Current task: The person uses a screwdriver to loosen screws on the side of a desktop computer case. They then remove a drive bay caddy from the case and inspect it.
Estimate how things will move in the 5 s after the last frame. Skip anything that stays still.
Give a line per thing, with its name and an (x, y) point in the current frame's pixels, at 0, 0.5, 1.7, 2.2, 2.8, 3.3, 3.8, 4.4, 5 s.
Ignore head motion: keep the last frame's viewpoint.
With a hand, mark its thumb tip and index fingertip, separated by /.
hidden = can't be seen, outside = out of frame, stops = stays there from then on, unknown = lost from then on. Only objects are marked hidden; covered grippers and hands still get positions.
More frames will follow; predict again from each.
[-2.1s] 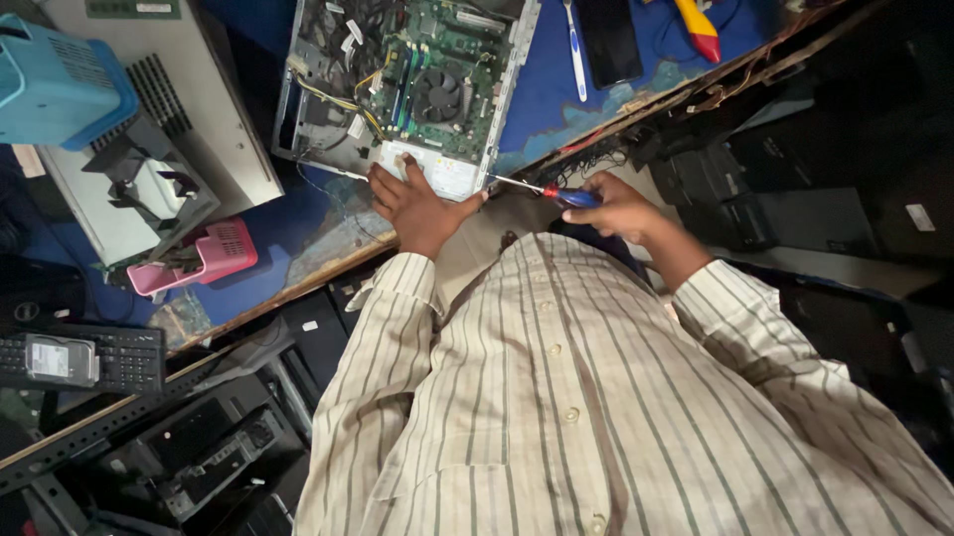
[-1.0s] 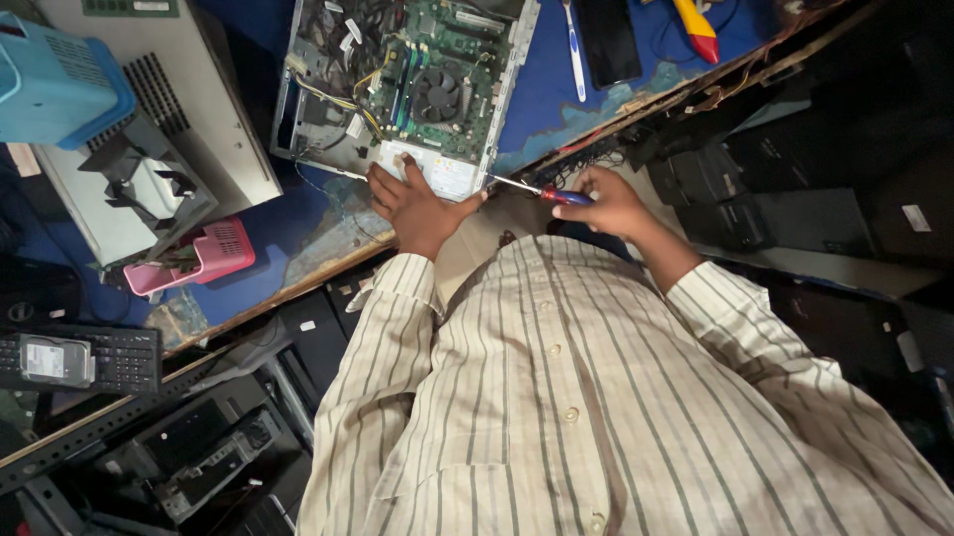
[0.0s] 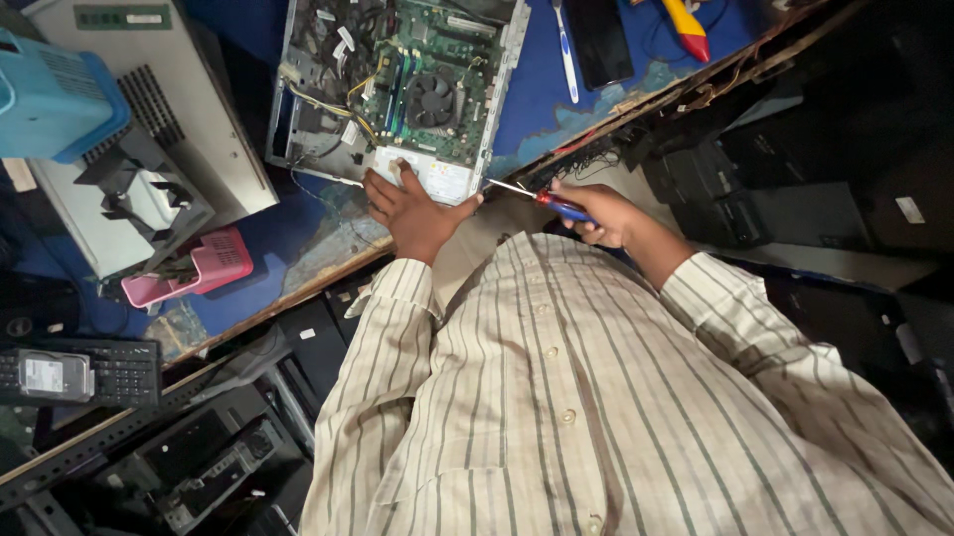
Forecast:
screwdriver with blue and red handle: (546, 199) (546, 195) (545, 202) (545, 194) (546, 189) (549, 195) (620, 193) (591, 162) (604, 171)
left hand: (479, 201)/(396, 161) (481, 199)/(396, 160) (482, 201)/(397, 161) (482, 202)/(398, 161) (485, 201)/(400, 159) (483, 201)/(400, 160) (425, 208)/(372, 203) (425, 258)/(423, 254) (241, 160)/(235, 153)
right hand: (560, 182)/(565, 212) (548, 216)/(556, 190) (550, 220)/(560, 203) (543, 206)/(555, 190) (544, 201)/(557, 187) (543, 203)/(554, 191) (622, 196)/(630, 199) (601, 174)/(597, 165) (617, 172)/(611, 176)

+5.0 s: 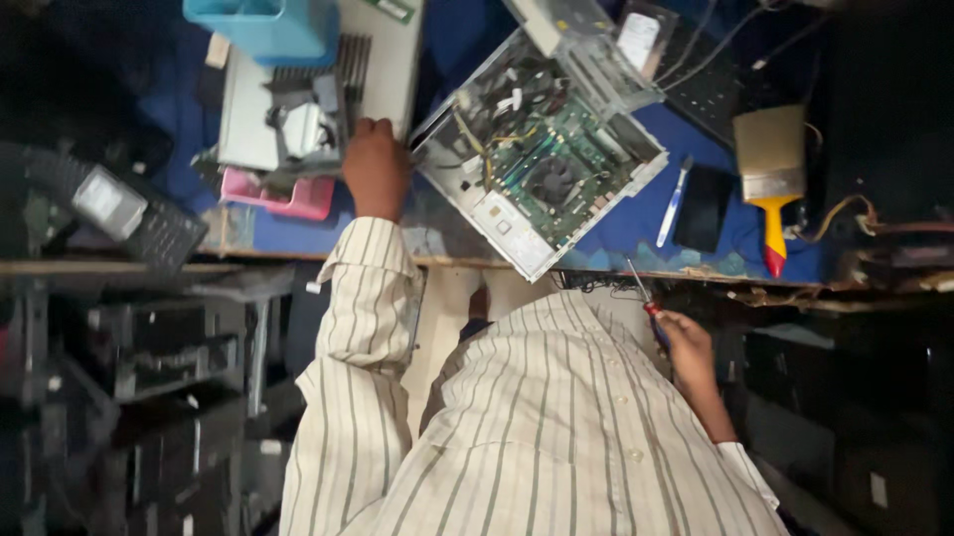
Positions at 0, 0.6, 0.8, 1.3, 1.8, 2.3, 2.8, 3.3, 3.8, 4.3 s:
screwdriver with blue and red handle: (651, 308) (642, 321) (639, 324) (637, 328) (636, 332) (644, 314) (665, 324) (704, 342) (681, 341) (647, 339)
left hand: (390, 143)/(389, 135) (392, 134)/(387, 137) (392, 133)/(385, 136) (378, 134)/(379, 133) (385, 119)/(382, 124) (556, 221)/(566, 217) (594, 246)/(604, 241) (627, 269)/(635, 263) (611, 287)/(618, 279) (571, 298)/(577, 289)
right hand: (662, 316)/(655, 315) (654, 332)/(642, 334) (650, 335)/(638, 335) (648, 340)/(636, 342) (646, 342)/(633, 345) (643, 333)/(652, 318) (662, 344)/(676, 325) (703, 363)/(716, 342) (682, 358)/(677, 352) (651, 353)/(642, 352)

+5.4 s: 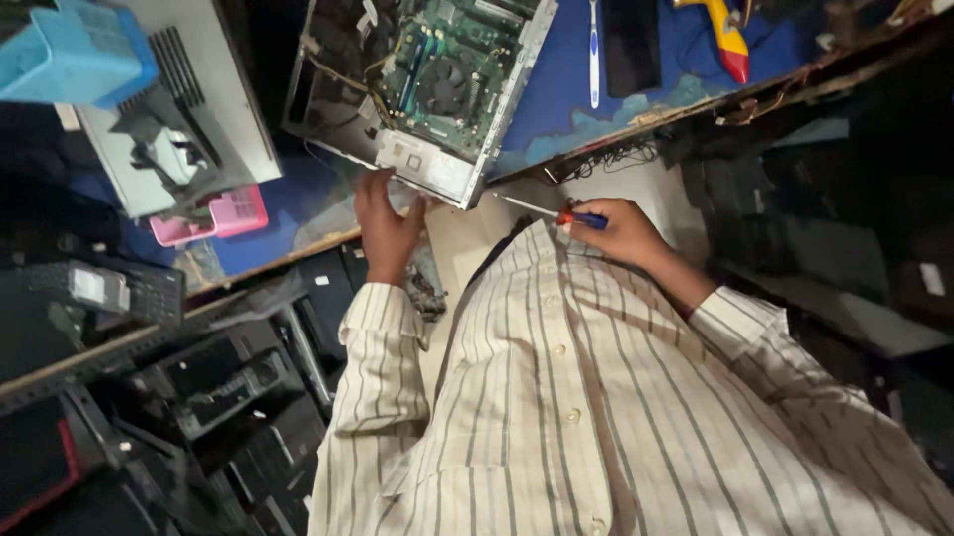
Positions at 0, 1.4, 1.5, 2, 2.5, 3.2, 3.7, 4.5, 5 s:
screwdriver with blue and red handle: (565, 217) (528, 235) (526, 236) (529, 236) (532, 229) stops
left hand: (420, 200)/(389, 174) (436, 196)/(375, 152) stops
right hand: (569, 232)/(572, 221) (526, 249)/(529, 241) (526, 249)/(529, 241) (528, 255)/(536, 229) (538, 231)/(540, 228) (540, 250)/(557, 232) (537, 251)/(560, 234) (556, 221)/(556, 243) (560, 221)/(558, 240)

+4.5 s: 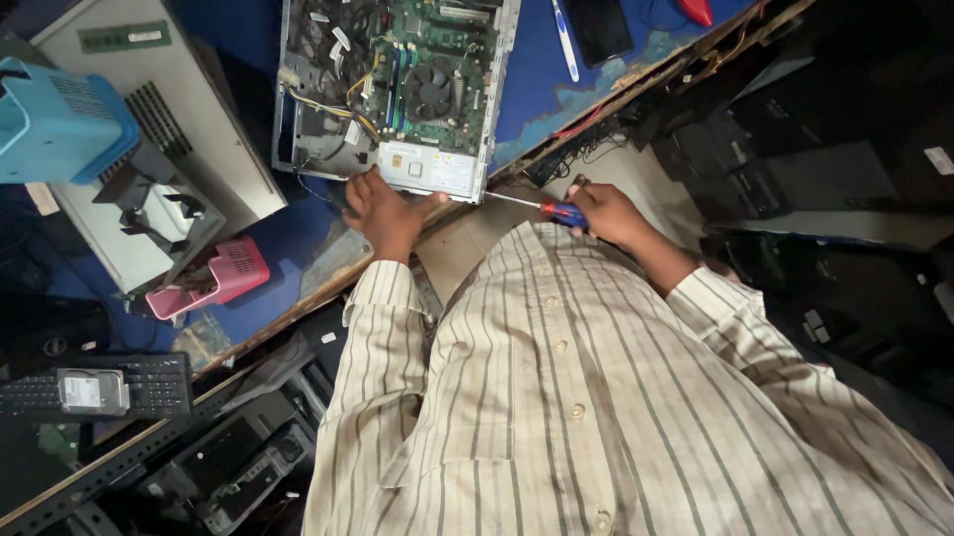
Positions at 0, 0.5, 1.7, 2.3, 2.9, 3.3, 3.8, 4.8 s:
left hand: (447, 201)/(374, 170) (448, 201)/(373, 170) (512, 208)/(516, 207) (512, 205)/(509, 198) (514, 205)/(510, 196) (515, 198)/(513, 199) (516, 201)/(515, 203) (424, 198)/(372, 171)
right hand: (567, 196)/(572, 219) (573, 193)/(573, 216) (561, 229)/(559, 224) (581, 214)/(573, 234) (594, 201)/(584, 227) (593, 204)/(585, 229) (585, 230)/(579, 216) (579, 225)/(581, 202)

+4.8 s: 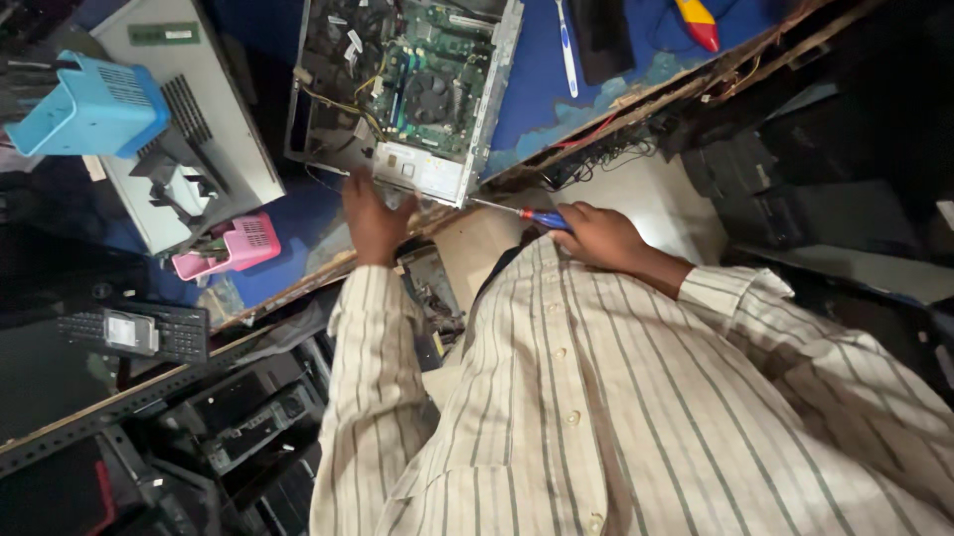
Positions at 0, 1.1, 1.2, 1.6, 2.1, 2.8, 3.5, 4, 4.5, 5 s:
screwdriver with blue and red handle: (528, 214) (522, 220) (526, 220) (580, 211) (592, 210) (573, 236) (500, 232) (487, 247) (558, 274) (655, 373)
left hand: (412, 198)/(365, 169) (413, 204)/(378, 169) (419, 203)/(376, 166) (343, 194)/(334, 183) (238, 136)/(243, 135) (245, 131)/(240, 130) (407, 188)/(410, 174) (428, 200)/(431, 185) (497, 204)/(506, 191) (651, 249)/(671, 225)
right hand: (556, 239)/(562, 217) (545, 233)/(555, 243) (547, 231)/(553, 239) (601, 226)/(607, 241) (611, 228)/(619, 249) (590, 259)/(590, 280) (517, 266)/(518, 254) (504, 281)/(504, 264) (573, 306)/(570, 296) (628, 402)/(664, 395)

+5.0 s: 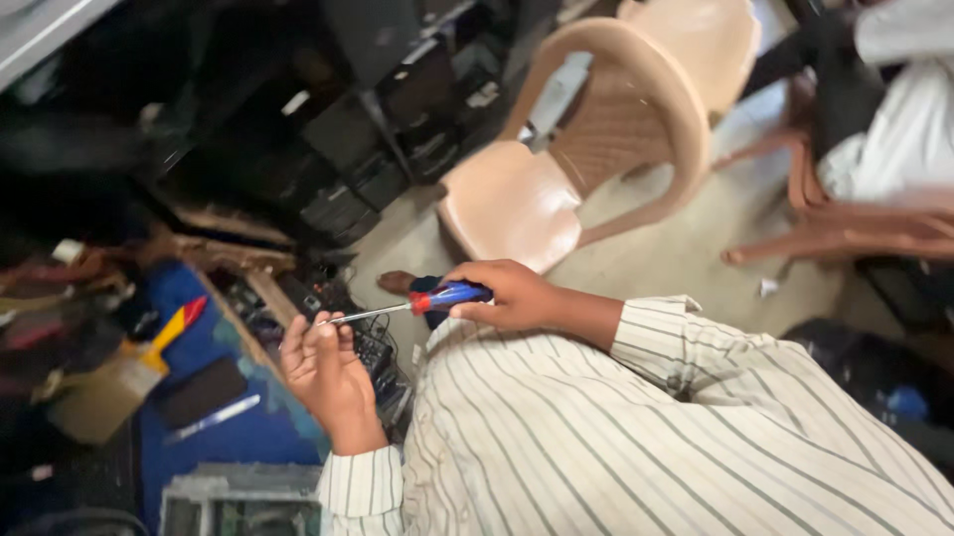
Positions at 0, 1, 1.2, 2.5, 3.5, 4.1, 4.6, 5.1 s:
screwdriver with blue and red handle: (420, 304) (363, 338) (360, 353) (345, 394) (351, 398) (366, 402) stops
left hand: (324, 329)/(302, 318) (284, 386)/(277, 371) (302, 401)/(290, 385) (380, 516)/outside stops
right hand: (456, 318)/(443, 287) (401, 347)/(377, 318) (396, 355)/(368, 330) (358, 376)/(337, 374) (365, 378)/(348, 378) (378, 381)/(360, 381) stops

